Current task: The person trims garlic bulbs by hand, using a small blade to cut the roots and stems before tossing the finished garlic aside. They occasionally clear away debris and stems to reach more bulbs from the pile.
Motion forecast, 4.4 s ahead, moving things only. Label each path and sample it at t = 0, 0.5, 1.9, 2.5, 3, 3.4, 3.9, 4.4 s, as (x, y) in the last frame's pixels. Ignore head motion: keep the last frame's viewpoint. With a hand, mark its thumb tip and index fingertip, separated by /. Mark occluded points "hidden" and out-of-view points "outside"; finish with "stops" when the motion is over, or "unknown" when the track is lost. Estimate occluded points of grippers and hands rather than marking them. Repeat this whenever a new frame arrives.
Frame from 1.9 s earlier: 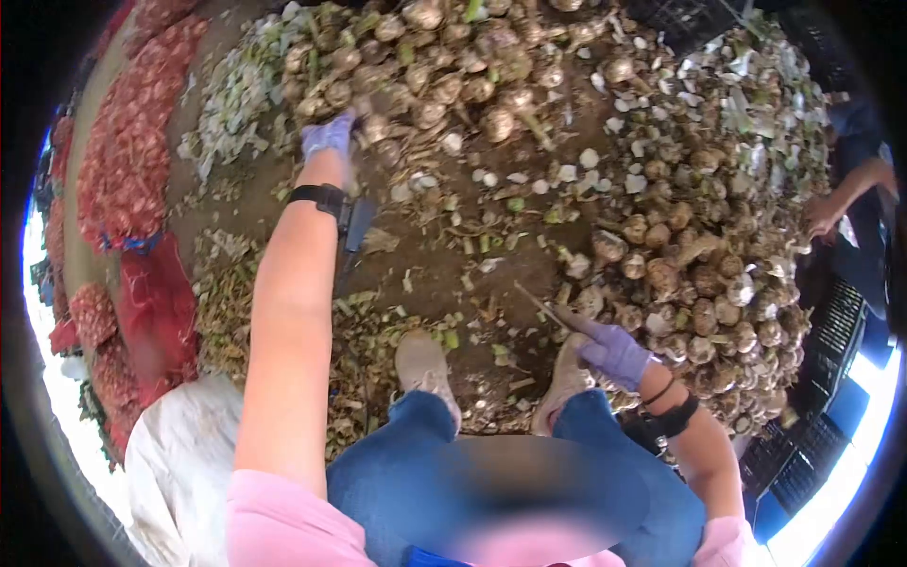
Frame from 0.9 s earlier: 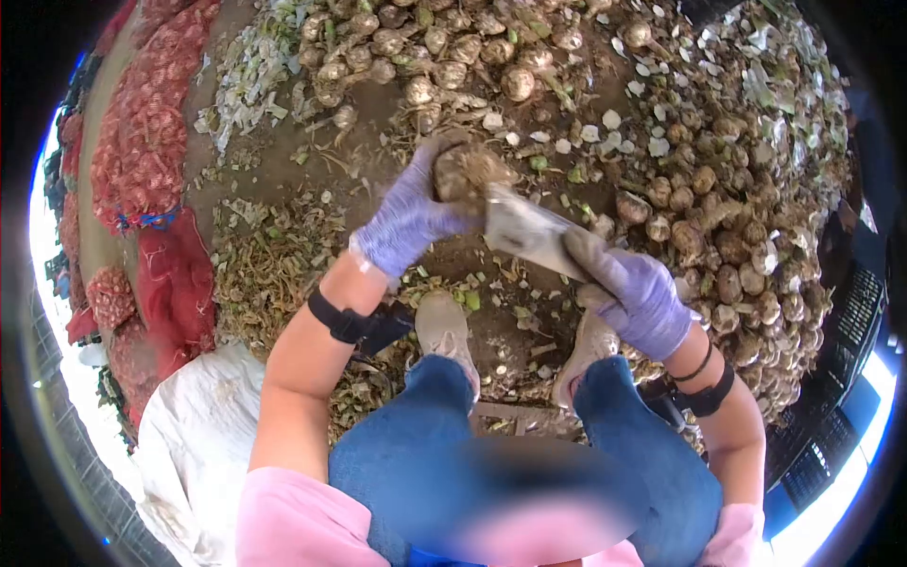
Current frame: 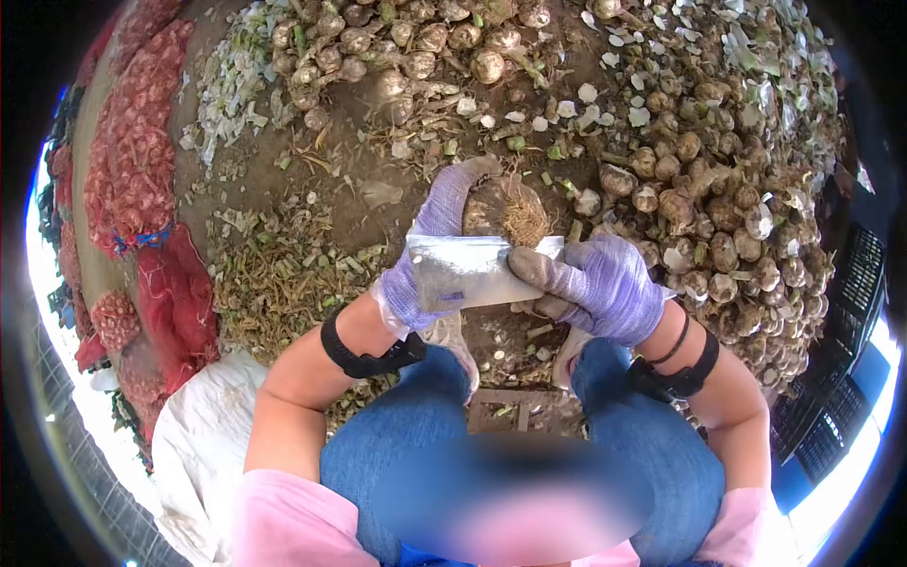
wide-bladed knife: (479, 269) (507, 257) (546, 199) (556, 251) (557, 240) (540, 212) (450, 262) (601, 177)
garlic bulb with bushy roots: (503, 213) (502, 223) (458, 259) (373, 226) hidden hidden hidden hidden
small garlic bulb: (316, 118) (316, 118) (316, 118) (316, 118) (320, 113) (382, 144) (481, 203) (481, 230)
left hand: (537, 289)/(493, 169) (541, 286)/(501, 182) (501, 297)/(478, 263) (516, 191)/(546, 148) (330, 128)/(310, 105) (416, 162)/(396, 128) (525, 293)/(523, 192) (510, 280)/(498, 210)
right hand: (541, 310)/(506, 259) (553, 288)/(530, 245) (594, 255)/(583, 189) (574, 282)/(563, 249) (579, 272)/(572, 236) (574, 265)/(563, 210) (523, 301)/(474, 252) (611, 234)/(617, 182)

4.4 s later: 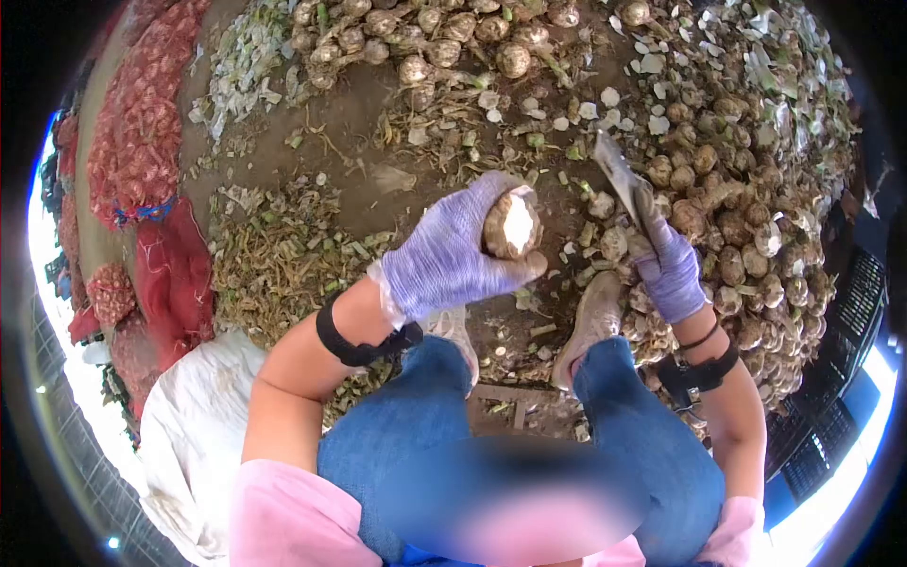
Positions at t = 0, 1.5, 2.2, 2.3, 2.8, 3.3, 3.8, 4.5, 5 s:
wide-bladed knife: (624, 181) (577, 259) (586, 262) (581, 256) (563, 229) (487, 236) (506, 256) (565, 244) (587, 220)
small garlic bulb: (512, 224) (612, 217) hidden hidden hidden hidden hidden hidden hidden
brown garlic bulb: (421, 96) (421, 96) (421, 96) (421, 96) (384, 121) (492, 186) (515, 222) (513, 221) hidden
bunch of garlic trimmings: (456, 133) (456, 133) (306, 199) (274, 202) stops
left hand: (533, 276)/(525, 205) (620, 191)/(616, 187) (317, 244)/(319, 196) (289, 241)/(275, 205) (402, 141)/(383, 104) (507, 246)/(514, 173) (528, 294)/(530, 212) (532, 306)/(487, 292) (541, 146)/(540, 116)
right hand: (629, 239)/(640, 188) (575, 282)/(568, 254) (589, 283)/(577, 254) (589, 282)/(577, 255) (585, 271)/(579, 233) (555, 291)/(521, 227) (565, 293)/(547, 245) (600, 279)/(579, 252) (604, 256)/(594, 230)

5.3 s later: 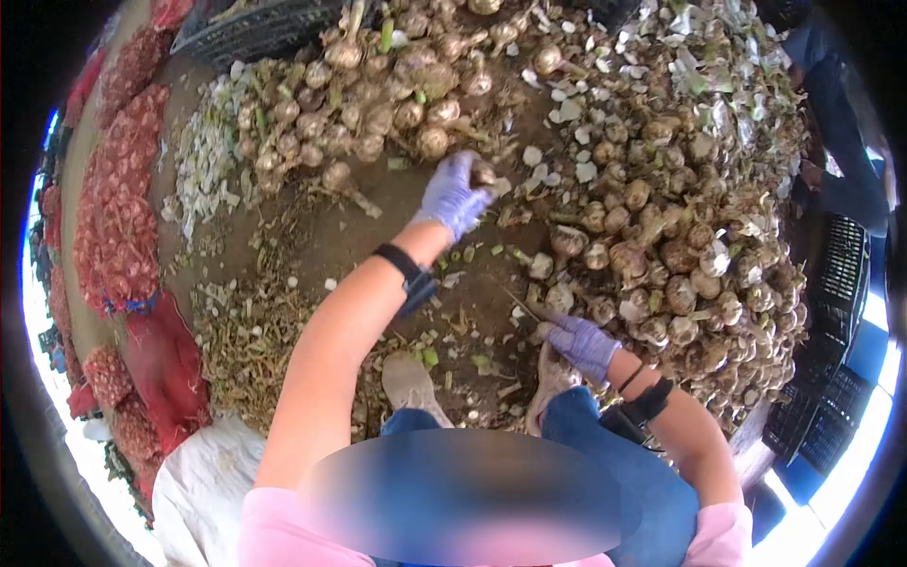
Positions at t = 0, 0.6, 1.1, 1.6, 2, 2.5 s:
wide-bladed knife: (522, 302) (528, 273) (523, 276) (524, 268) (537, 274) (541, 277)
garlic bulb with stem: (547, 60) (556, 55) (545, 46) (487, 164) stops
large garlic bulb: hidden hidden hidden (388, 125) (382, 131) (396, 182)
left hand: (500, 194)/(495, 159) (569, 86)/(560, 44) (553, 66)/(539, 34) (442, 185)/(457, 143) (432, 184)/(412, 137) (419, 213)/(406, 172)
right hand: (540, 334)/(535, 309) (549, 302)/(536, 281) (546, 299)/(531, 286) (543, 295)/(533, 281) (550, 308)/(542, 280) (552, 312)/(545, 283)

